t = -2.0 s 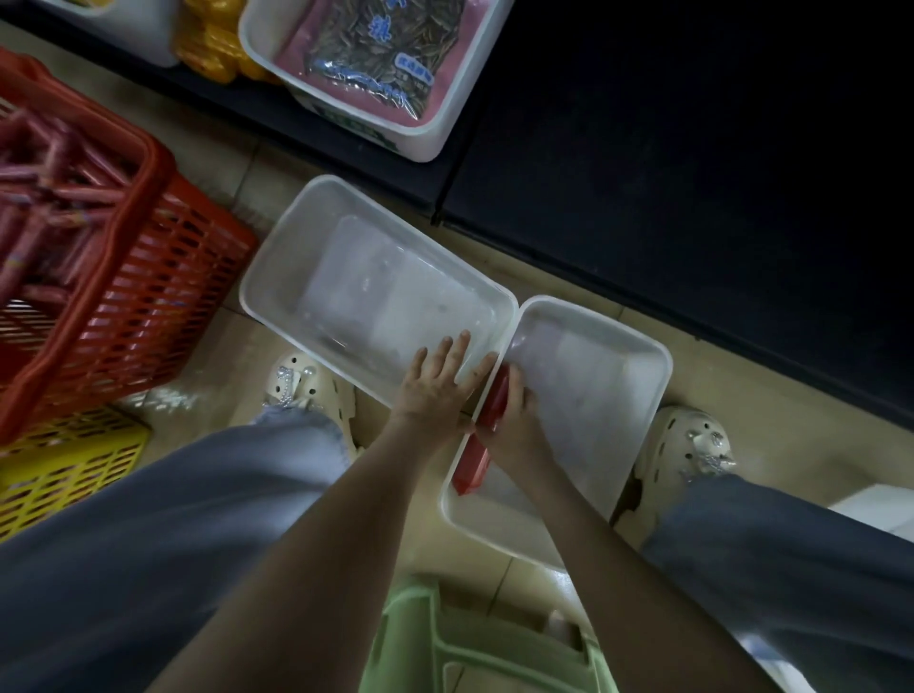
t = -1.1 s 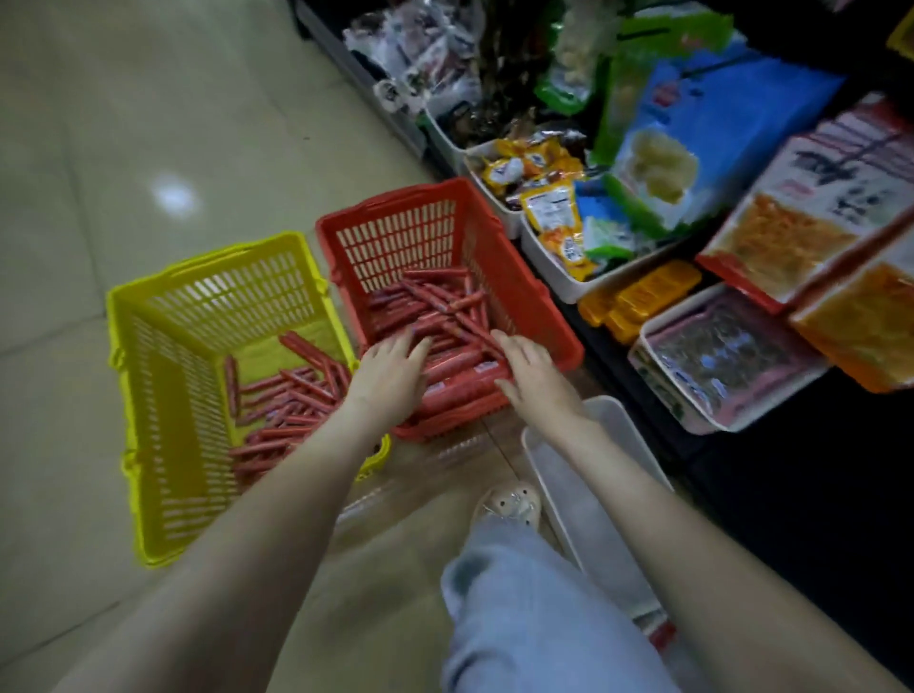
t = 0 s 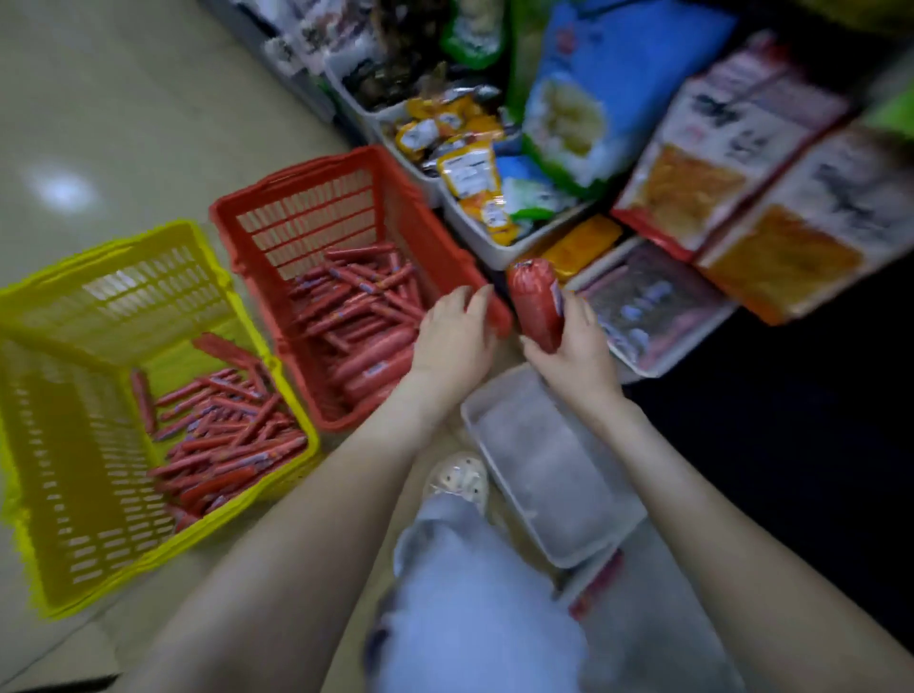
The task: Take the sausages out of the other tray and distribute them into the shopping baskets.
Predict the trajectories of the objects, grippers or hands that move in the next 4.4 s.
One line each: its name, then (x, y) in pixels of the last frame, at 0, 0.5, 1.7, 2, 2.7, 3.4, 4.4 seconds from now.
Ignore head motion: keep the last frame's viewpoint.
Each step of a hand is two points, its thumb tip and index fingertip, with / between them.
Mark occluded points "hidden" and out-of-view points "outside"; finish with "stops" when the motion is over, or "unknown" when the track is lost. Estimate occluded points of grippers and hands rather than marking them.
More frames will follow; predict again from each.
thick red sausage: (537, 303) (772, 591) (620, 602) stops
thick red sausage: hidden hidden hidden (361, 343) (359, 356) (400, 294) (693, 270)
thick red sausage: hidden hidden hidden hidden hidden (376, 335) (572, 216)
left hand: (486, 337)/(482, 296) (721, 530)/(747, 484) (508, 342)/(530, 291) (313, 345)/(287, 296) (310, 346)/(298, 325) (380, 365)/(362, 332) (541, 282)/(512, 242)
right hand: (523, 339)/(548, 299) (748, 578)/(783, 574) (544, 387)/(585, 336) (412, 346)/(398, 283) (373, 357)/(355, 344) (402, 304)/(397, 298) (651, 289)/(680, 262)

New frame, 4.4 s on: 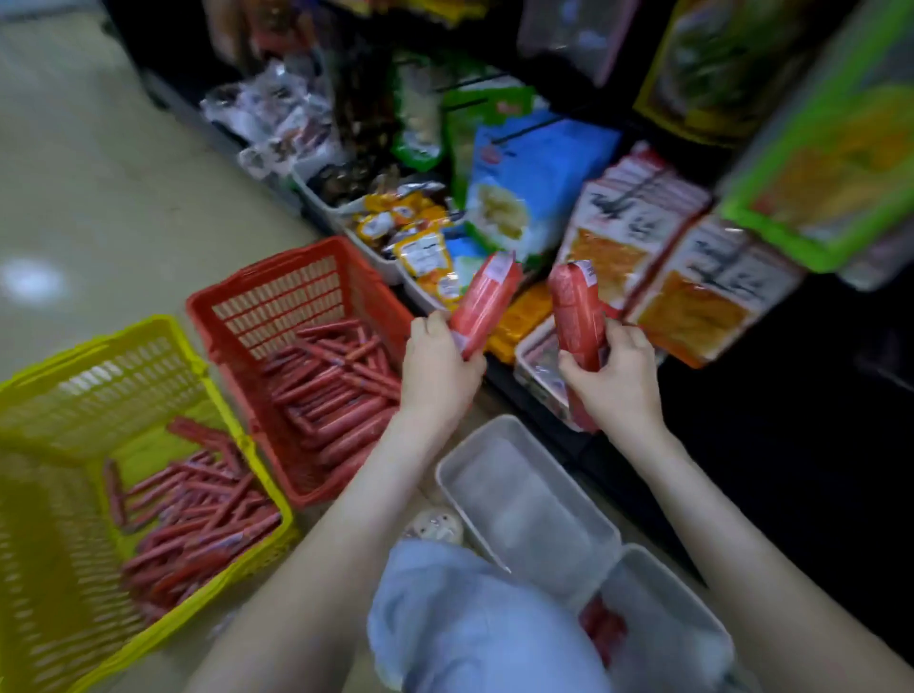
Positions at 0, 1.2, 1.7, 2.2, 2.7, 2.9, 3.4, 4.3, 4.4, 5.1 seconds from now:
thick red sausage: (610, 636) (610, 636) (606, 642) (604, 646) (587, 668) stops
thick red sausage: (578, 340) (656, 671) (663, 683) outside outside stops
thick red sausage: (483, 306) (634, 659) (627, 679) (619, 681) outside stops
thick red sausage: hidden hidden hidden hidden hidden hidden (334, 437) (344, 443) (344, 445) (309, 360)
left hand: (472, 354)/(447, 323) (620, 682)/(608, 649) outside/(625, 645) outside/(610, 643) (645, 569)/(641, 515) (612, 469)/(619, 431) (283, 457)/(271, 425) (282, 416)/(272, 402) (283, 417)/(273, 404) (302, 405)/(279, 381)
right hand: (560, 353)/(582, 329) (627, 688)/(635, 671) (613, 689)/(637, 638) (607, 691)/(653, 635) (658, 580)/(689, 537) (634, 504)/(655, 458) (383, 412)/(378, 364) (367, 439)/(341, 453) (364, 445)/(341, 456) (333, 374)/(316, 358)

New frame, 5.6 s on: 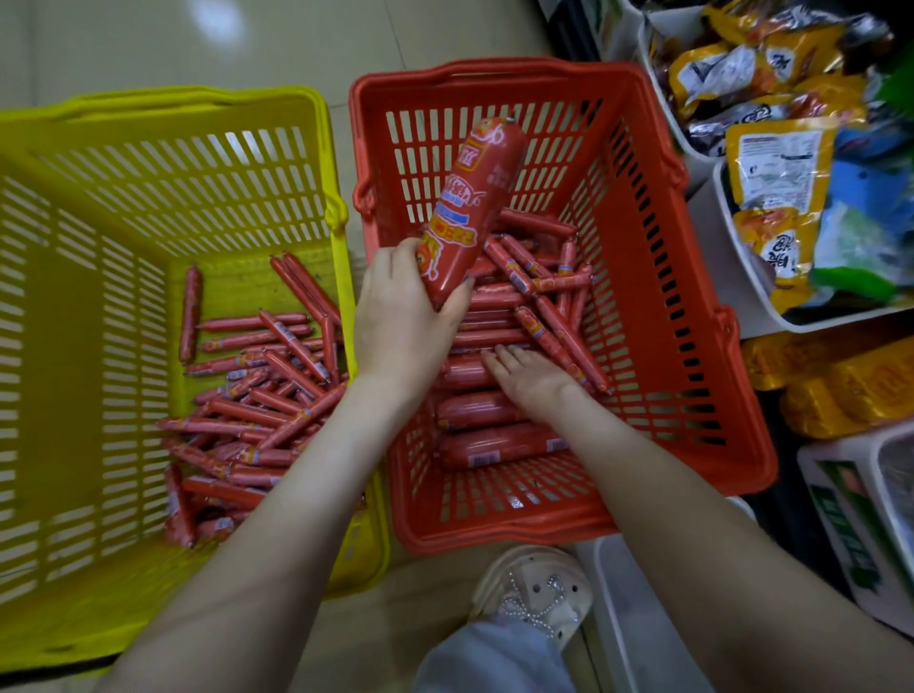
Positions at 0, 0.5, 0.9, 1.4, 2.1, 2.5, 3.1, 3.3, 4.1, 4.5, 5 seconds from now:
thick red sausage: (467, 212) (472, 212) (471, 211) (882, 304) outside outside outside outside hidden hidden hidden
thick red sausage: (486, 372) (484, 380) (486, 384) outside outside outside outside outside hidden hidden hidden
left hand: (465, 275)/(412, 246) (465, 275)/(413, 243) (465, 272)/(410, 237) (874, 417)/(752, 373) outside outside outside outside (691, 521)/(692, 389) (425, 405)/(417, 345) (421, 389)/(427, 351)
right hand: (513, 383)/(484, 343) (519, 401)/(484, 347) (514, 391)/(485, 347) outside outside outside outside outside outside (510, 413)/(468, 329) (511, 455)/(441, 389)

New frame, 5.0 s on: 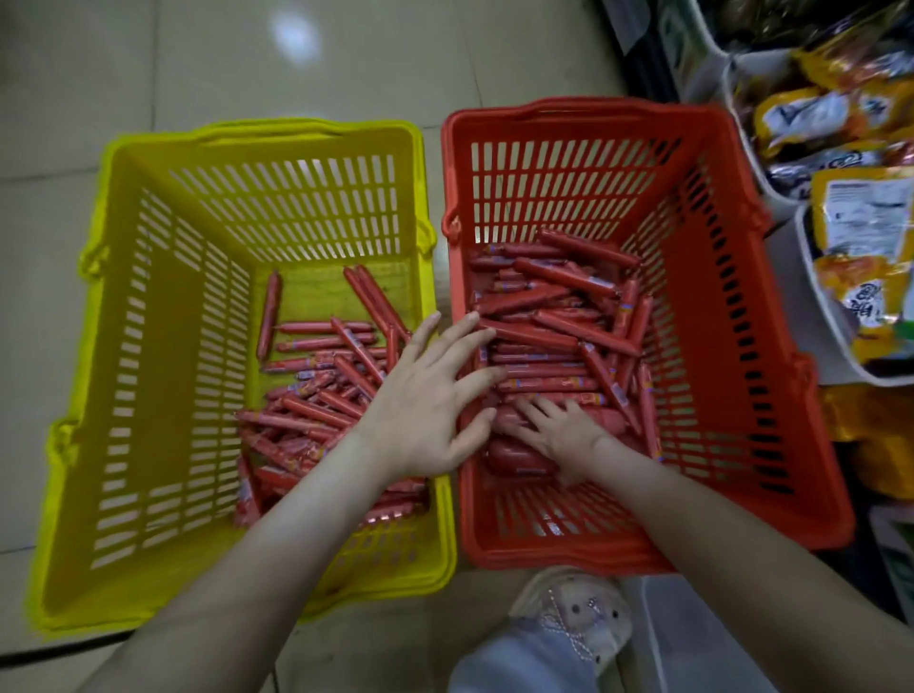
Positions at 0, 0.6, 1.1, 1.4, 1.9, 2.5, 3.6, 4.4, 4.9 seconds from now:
thick red sausage: (554, 423) (549, 435) (557, 314) (536, 285) (460, 272) outside outside outside outside
thick red sausage: (543, 459) (543, 459) (543, 459) (543, 459) (545, 457) outside outside outside outside
left hand: (491, 409)/(496, 372) (491, 406)/(494, 363) (542, 355)/(499, 293) (567, 311)/(535, 280) (490, 286)/(467, 270) outside outside outside outside
right hand: (560, 478)/(495, 406) (570, 437)/(541, 402) (582, 349)/(592, 297) (536, 325)/(571, 271) (555, 451)/(511, 420) outside outside outside outside

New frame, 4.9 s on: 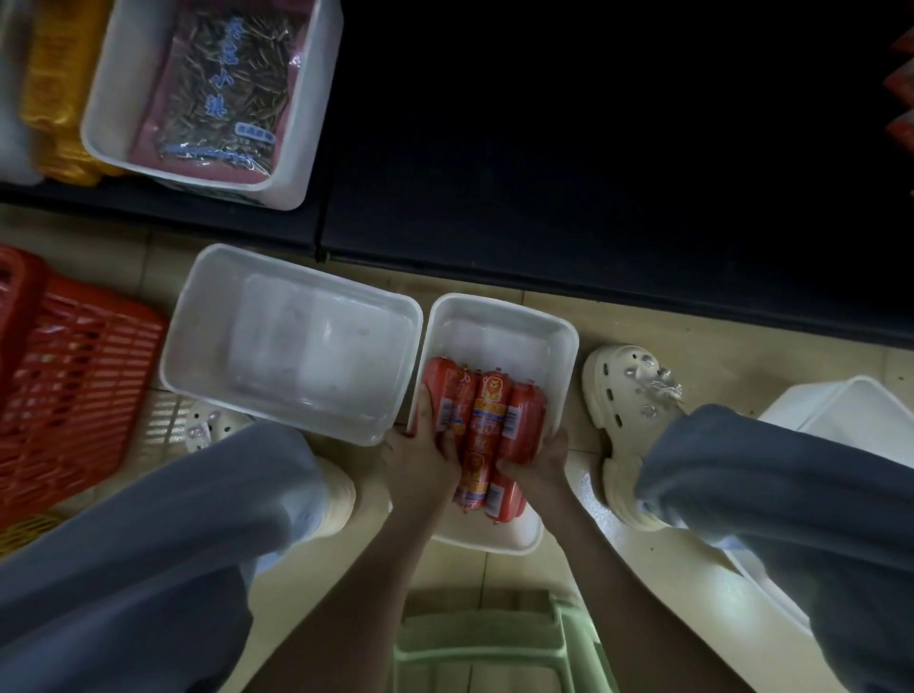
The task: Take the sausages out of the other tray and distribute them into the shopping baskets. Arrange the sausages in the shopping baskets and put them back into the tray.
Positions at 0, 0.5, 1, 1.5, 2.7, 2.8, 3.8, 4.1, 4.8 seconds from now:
white plastic tray: (490, 421) (523, 412) (590, 346) (664, 239) (832, 195) (844, 192) (795, 180) stops
thick red sausage: (440, 410) (470, 408) (534, 331) (620, 221) (828, 195) (828, 195) hidden hidden hidden
thick red sausage: (514, 450) (558, 449) (640, 389) (703, 272) (884, 233) (884, 233) hidden hidden hidden
left hand: (451, 425)/(414, 385) (487, 423)/(453, 374) (556, 332)/(512, 269) (637, 221)/(598, 165) (780, 318)/(749, 190) (791, 313)/(760, 186) outside outside (25, 641)/outside
right hand: (503, 469)/(545, 428) (544, 467)/(571, 421) (632, 378)/(654, 335) (687, 257)/(714, 231) (779, 315)/(897, 309) (795, 308)/(913, 304) outside outside outside

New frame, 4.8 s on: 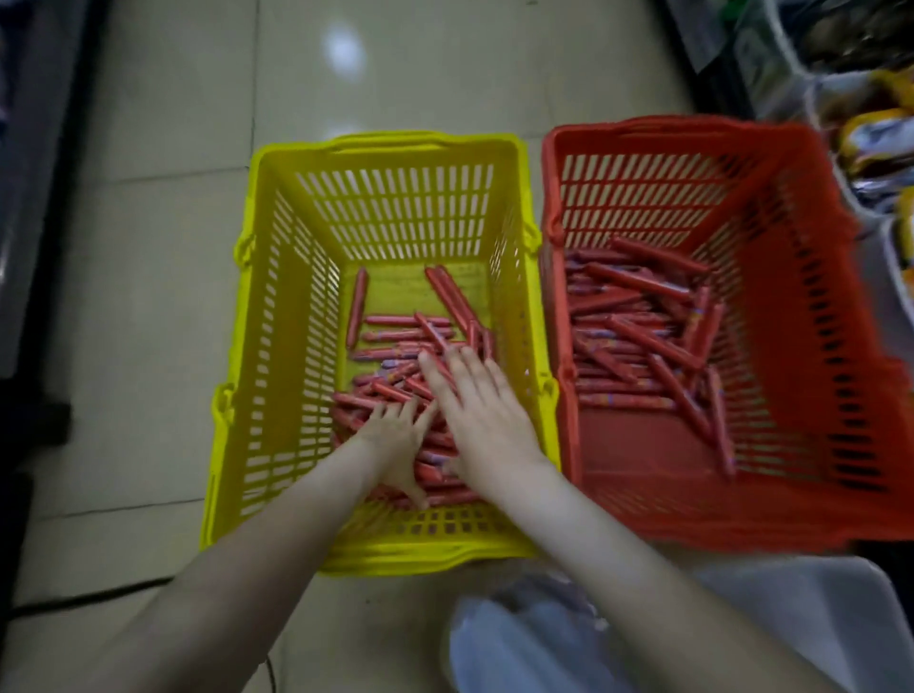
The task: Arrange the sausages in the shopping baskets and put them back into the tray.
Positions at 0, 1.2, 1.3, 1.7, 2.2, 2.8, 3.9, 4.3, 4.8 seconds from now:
bunch of thin red sausages: (421, 457) (539, 332) (839, 390) outside outside outside (793, 666) (788, 661) (786, 649)
left hand: (426, 500)/(428, 398) (573, 323)/(628, 279) outside outside (871, 689)/outside (832, 676)/(828, 678) (777, 658)/(805, 590) (769, 667)/(823, 618) (779, 648)/(832, 640)
right hand: (438, 446)/(429, 345) (589, 387)/(627, 287) (815, 453)/(910, 323) outside outside outside (775, 663)/(794, 662) outside/(840, 689) (743, 682)/(787, 665)

